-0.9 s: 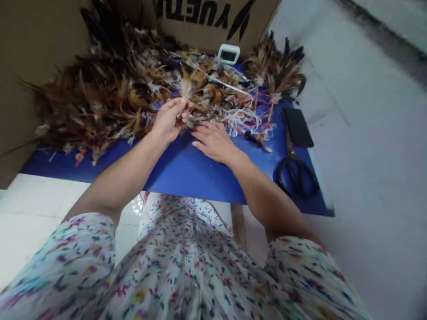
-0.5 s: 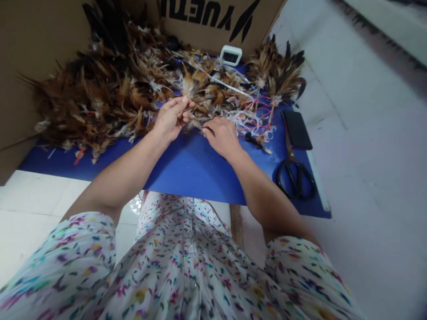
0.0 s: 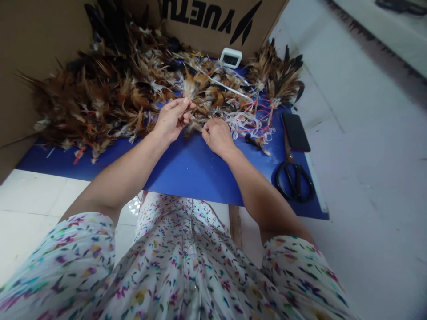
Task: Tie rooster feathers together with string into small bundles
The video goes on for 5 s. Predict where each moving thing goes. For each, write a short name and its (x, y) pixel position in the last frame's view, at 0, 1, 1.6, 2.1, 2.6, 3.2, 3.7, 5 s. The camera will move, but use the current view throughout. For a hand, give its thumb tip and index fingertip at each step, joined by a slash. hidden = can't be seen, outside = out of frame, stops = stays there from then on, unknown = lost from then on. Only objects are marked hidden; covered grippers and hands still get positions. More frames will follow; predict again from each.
small bunch of brown rooster feathers: (191, 87) (198, 96) (204, 101) (200, 99) (208, 103) (213, 108) (220, 123) (220, 129)
long dark-tipped brown feather: hidden (213, 120) (216, 119) hidden hidden (259, 98) (250, 108) (239, 122)
left hand: (192, 98)/(189, 103) (199, 106)/(195, 111) (203, 111)/(198, 115) (199, 106)/(194, 112) (206, 111)/(199, 117) (205, 117)/(200, 123) (211, 130)/(203, 135) (216, 136)/(204, 139)
right hand: (205, 129)/(202, 130) (209, 118)/(218, 120) (211, 114)/(220, 117) (209, 123)/(211, 124) (203, 124)/(209, 131) (233, 102)/(228, 106) (219, 117)/(219, 121) (210, 132)/(213, 131)

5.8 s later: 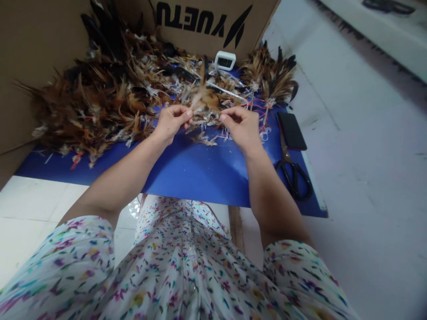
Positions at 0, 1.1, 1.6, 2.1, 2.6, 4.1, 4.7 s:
small bunch of brown rooster feathers: (199, 99) (187, 91) (193, 95) (203, 103) (212, 109) (202, 100) (195, 95)
left hand: (198, 109)/(190, 117) (190, 102)/(188, 110) (193, 106)/(189, 115) (197, 111)/(192, 119) (200, 119)/(198, 125) (200, 113)/(194, 122) (197, 109)/(193, 119)
right hand: (218, 114)/(218, 117) (197, 134)/(194, 136) (203, 123)/(207, 121) (204, 120)/(203, 124) (205, 119)/(205, 124) (212, 112)/(212, 110) (204, 124)/(203, 126)

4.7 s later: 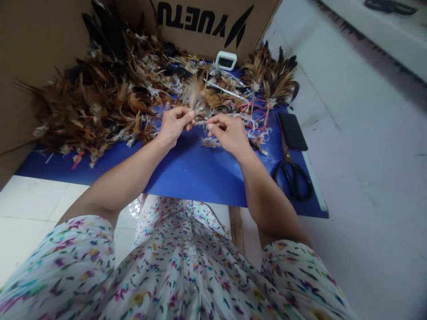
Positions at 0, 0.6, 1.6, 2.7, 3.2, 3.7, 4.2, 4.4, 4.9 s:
small bunch of brown rooster feathers: (195, 95) (195, 95) (195, 95) (208, 106) (208, 106) (209, 105) (210, 103) (206, 101) (197, 93)
left hand: (198, 109)/(193, 119) (198, 108)/(193, 118) (199, 109)/(192, 118) (210, 121)/(201, 129) (211, 121)/(202, 129) (211, 122)/(203, 129) (210, 120)/(202, 128) (207, 116)/(198, 124) (202, 111)/(194, 119)
right hand: (205, 124)/(204, 126) (213, 148)/(211, 148) (216, 154)/(213, 158) (211, 117)/(210, 117) (209, 120)/(207, 120) (207, 119)/(207, 120) (210, 112)/(211, 114) (229, 102)/(222, 104) (216, 128)/(212, 126)

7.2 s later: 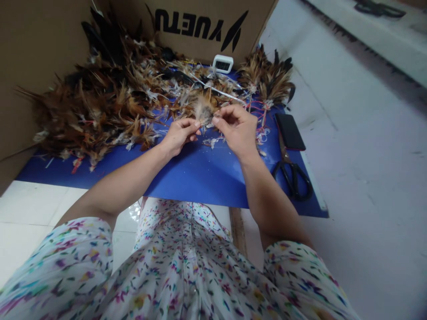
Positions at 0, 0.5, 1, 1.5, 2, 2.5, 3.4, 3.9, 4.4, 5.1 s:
small bunch of brown rooster feathers: (203, 108) (206, 108) (206, 107) (207, 108) (207, 107) (194, 98) (189, 94) (184, 91) (185, 92) (188, 93)
left hand: (204, 122)/(198, 128) (206, 123)/(200, 129) (209, 123)/(201, 130) (209, 124)/(202, 131) (208, 122)/(202, 130) (196, 111)/(192, 120) (193, 107)/(189, 116) stops
right hand: (211, 115)/(214, 117) (211, 118)/(210, 118) (209, 121)/(207, 120) (206, 122)/(209, 122) (208, 118)/(212, 116) (217, 117)/(215, 119) (217, 129)/(213, 132) (204, 135)/(200, 131) (216, 128)/(216, 123) (213, 133)/(210, 133)

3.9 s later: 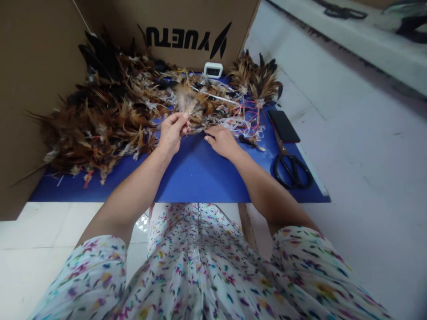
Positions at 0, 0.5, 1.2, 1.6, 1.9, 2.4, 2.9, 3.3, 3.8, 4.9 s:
small bunch of brown rooster feathers: (185, 100) (185, 101) (188, 102) (191, 104) (193, 105) (205, 110) (215, 118) (201, 108) (209, 110) (210, 108)
left hand: (191, 112)/(188, 118) (191, 111)/(188, 118) (193, 113)/(189, 120) (196, 115)/(192, 123) (197, 116)/(193, 122) (205, 130)/(198, 133) (210, 138)/(203, 142) (204, 121)/(197, 129) (208, 128)/(203, 134) (208, 128)/(204, 135)
right hand: (205, 138)/(201, 135) (217, 131)/(216, 126) (214, 135)/(211, 136) (209, 140)/(207, 143) (213, 132)/(209, 134) (216, 121)/(219, 122) (216, 131)/(219, 131) (215, 121)/(218, 122) (211, 124)/(211, 126) (208, 126)/(207, 127)

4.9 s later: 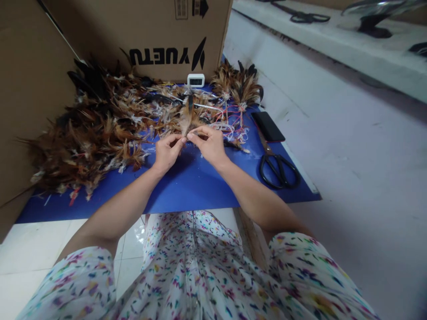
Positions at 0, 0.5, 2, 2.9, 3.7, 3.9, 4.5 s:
small bunch of brown rooster feathers: (187, 118) (188, 119) (190, 124) (192, 126) (193, 128) (192, 129) (192, 125)
white plastic string: hidden hidden (232, 127) (246, 120) (246, 129) (247, 126) (245, 131)
right hand: (187, 135)/(187, 136) (185, 136)/(189, 137) (250, 131)/(255, 128) (279, 115)/(275, 110) (267, 120)/(272, 116) (267, 120)/(269, 121) (263, 120)/(262, 121)

